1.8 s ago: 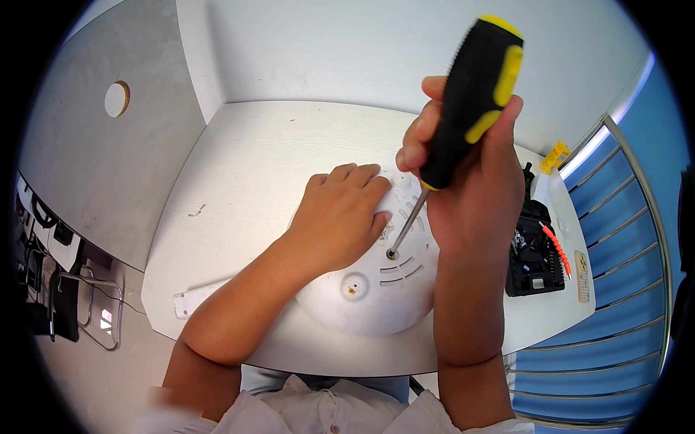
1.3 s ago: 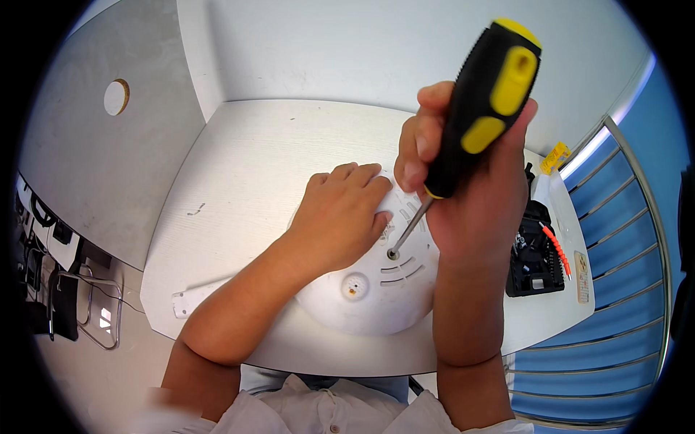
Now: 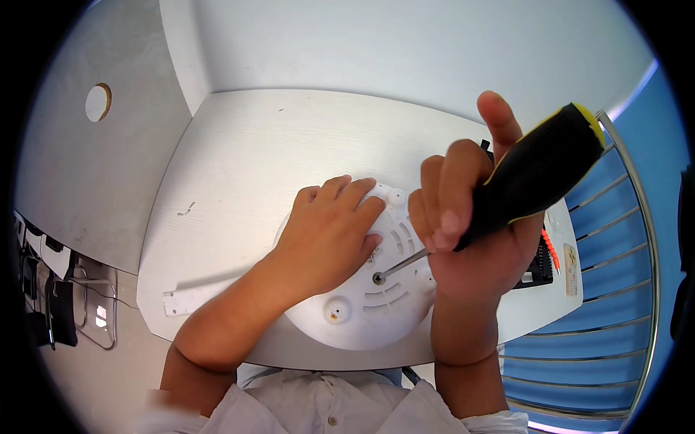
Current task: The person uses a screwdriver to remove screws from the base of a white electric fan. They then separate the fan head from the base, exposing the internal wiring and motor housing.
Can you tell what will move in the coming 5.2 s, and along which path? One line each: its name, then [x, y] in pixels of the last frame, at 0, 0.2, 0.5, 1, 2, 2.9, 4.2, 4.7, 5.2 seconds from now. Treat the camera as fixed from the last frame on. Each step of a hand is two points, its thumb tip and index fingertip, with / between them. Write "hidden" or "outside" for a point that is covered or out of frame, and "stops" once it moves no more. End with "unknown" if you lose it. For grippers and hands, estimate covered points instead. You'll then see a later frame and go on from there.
black and yellow screwdriver: [500, 201] [495, 199] [498, 199] [483, 194] [471, 195] stops
right hand: [557, 172]/[480, 86] [580, 209]/[492, 102] [592, 207]/[501, 92] [577, 193]/[489, 92] [556, 194]/[482, 91] [533, 227]/[466, 106] [530, 223]/[453, 110] [532, 223]/[443, 137] [528, 226]/[473, 103]

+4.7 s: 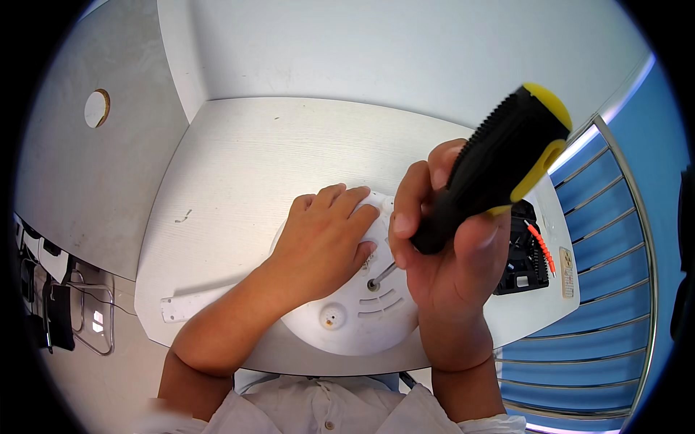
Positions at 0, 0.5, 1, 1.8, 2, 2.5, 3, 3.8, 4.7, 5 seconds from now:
black and yellow screwdriver: [465, 201] [461, 203] [489, 204] [519, 212] [529, 215] [565, 224] [577, 222] [582, 227] [470, 183] [462, 179]
small silver screw: hidden hidden hidden hidden hidden [391, 283] [396, 270] [214, 190] [218, 197] [218, 197]
left hand: [368, 246]/[372, 210] [368, 245]/[371, 209] [367, 244]/[372, 210] [363, 245]/[372, 212] [365, 245]/[374, 210] [360, 248]/[371, 220] [371, 273]/[375, 263] [211, 195]/[207, 192] [331, 283]/[345, 267] [344, 287]/[355, 275]
right hand: [519, 231]/[433, 147] [514, 233]/[463, 112] [555, 226]/[498, 112] [588, 239]/[541, 118] [597, 243]/[558, 125] [616, 264]/[600, 150] [620, 260]/[611, 163] [628, 255]/[612, 160] [528, 175]/[469, 112] [515, 169]/[454, 114]

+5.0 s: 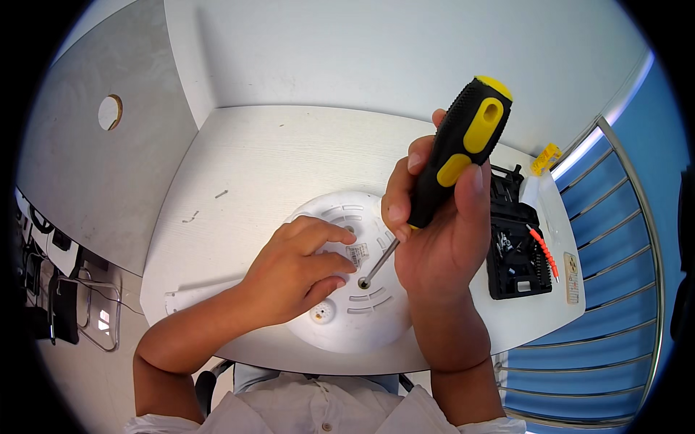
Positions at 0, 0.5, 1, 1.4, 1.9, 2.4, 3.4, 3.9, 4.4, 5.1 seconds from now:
black and yellow screwdriver: [441, 176] [456, 168] [455, 206] [444, 199] [441, 171] [452, 169] [445, 203] [463, 205] [439, 204] [513, 204]
left hand: [338, 284]/[348, 273] [344, 283]/[357, 273] [343, 277]/[356, 266] [344, 275]/[354, 264] [343, 277]/[353, 266] [343, 276]/[354, 266] [343, 278]/[353, 267] [345, 278]/[355, 267] [345, 278]/[354, 267] [334, 248]/[342, 207]
right hand: [491, 163]/[434, 114] [503, 144]/[462, 111] [521, 221]/[455, 122] [512, 195]/[427, 114] [485, 147]/[430, 109] [496, 142]/[454, 112] [515, 216]/[446, 118] [533, 217]/[463, 115] [503, 214]/[434, 122] [572, 225]/[540, 125]

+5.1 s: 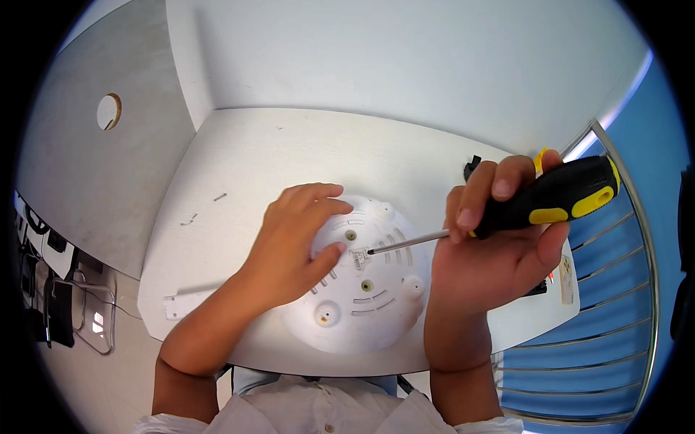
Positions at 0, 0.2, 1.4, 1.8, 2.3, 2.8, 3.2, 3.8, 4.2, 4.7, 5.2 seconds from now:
black and yellow screwdriver: [516, 209] [462, 156] [386, 131] [395, 139] [422, 128] [425, 143] [407, 141] [403, 139] [398, 137] [399, 139] [405, 135]
left hand: [338, 251]/[346, 212] [352, 260]/[350, 204] [357, 262]/[352, 207] stops
right hand: [571, 228]/[542, 136] [528, 161]/[477, 100] [440, 98]/[378, 72] [462, 109]/[410, 46] [496, 111]/[416, 69] [490, 106]/[409, 81] [489, 91]/[385, 76] [490, 108]/[382, 76] [484, 96]/[392, 67] [477, 101]/[405, 77] [470, 89]/[418, 93]

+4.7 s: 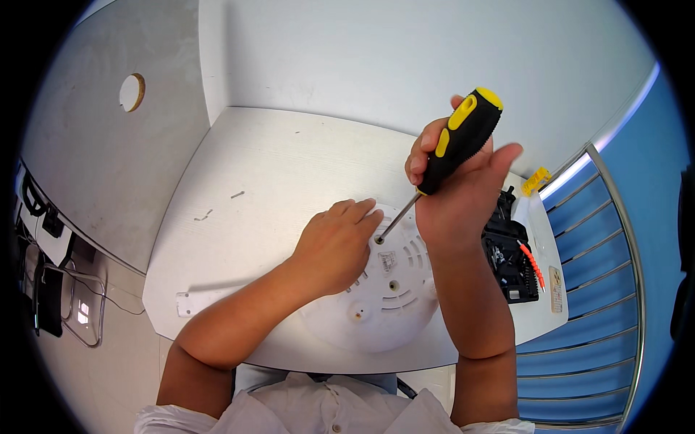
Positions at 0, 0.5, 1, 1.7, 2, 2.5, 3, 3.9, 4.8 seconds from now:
black and yellow screwdriver: [443, 161] [445, 157] [442, 157] [441, 157] [434, 154] [432, 153] [437, 158] [484, 147] [512, 169]
small screw with plastic piece: hidden hidden hidden hidden hidden hidden hidden [382, 233] [369, 253]
left hand: [358, 241]/[377, 215] [359, 241]/[376, 215] [359, 241]/[376, 214] [359, 241]/[377, 214] [360, 241]/[376, 214] [360, 242]/[377, 214] [360, 241]/[375, 214] [361, 242]/[376, 215] [363, 264]/[361, 251]
right hand: [508, 139]/[451, 109] [502, 128]/[456, 123] [497, 132]/[455, 105] [493, 130]/[451, 127] [485, 122]/[446, 114] [488, 123]/[439, 118] [493, 133]/[448, 118] [550, 132]/[511, 100] [581, 154]/[558, 101]

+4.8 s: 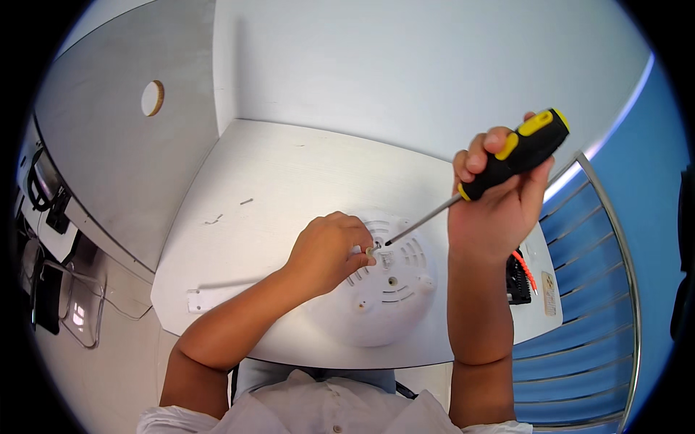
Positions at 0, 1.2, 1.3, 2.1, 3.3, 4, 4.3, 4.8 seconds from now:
black and yellow screwdriver: [491, 174] [537, 284] [535, 284] [496, 273] [426, 249] [421, 236] stops
small screw with plastic piece: [371, 251] [248, 195] [248, 196] [254, 180] [261, 182] stops
thin metal tool: hidden hidden hidden hidden hidden hidden [493, 261] [408, 282]
left hand: [365, 263]/[363, 251] [243, 197]/[234, 191] [243, 196]/[235, 190] [249, 179]/[248, 178] [346, 308]/[339, 243] [324, 308]/[312, 251] [328, 308]/[318, 254] [334, 306]/[333, 269]
right hand: [550, 158]/[528, 115] [563, 279]/[564, 258] [562, 279]/[563, 258] [520, 268]/[515, 252] [429, 258]/[425, 239] [489, 264]/[490, 265] [497, 262]/[497, 260] [430, 291]/[427, 280]

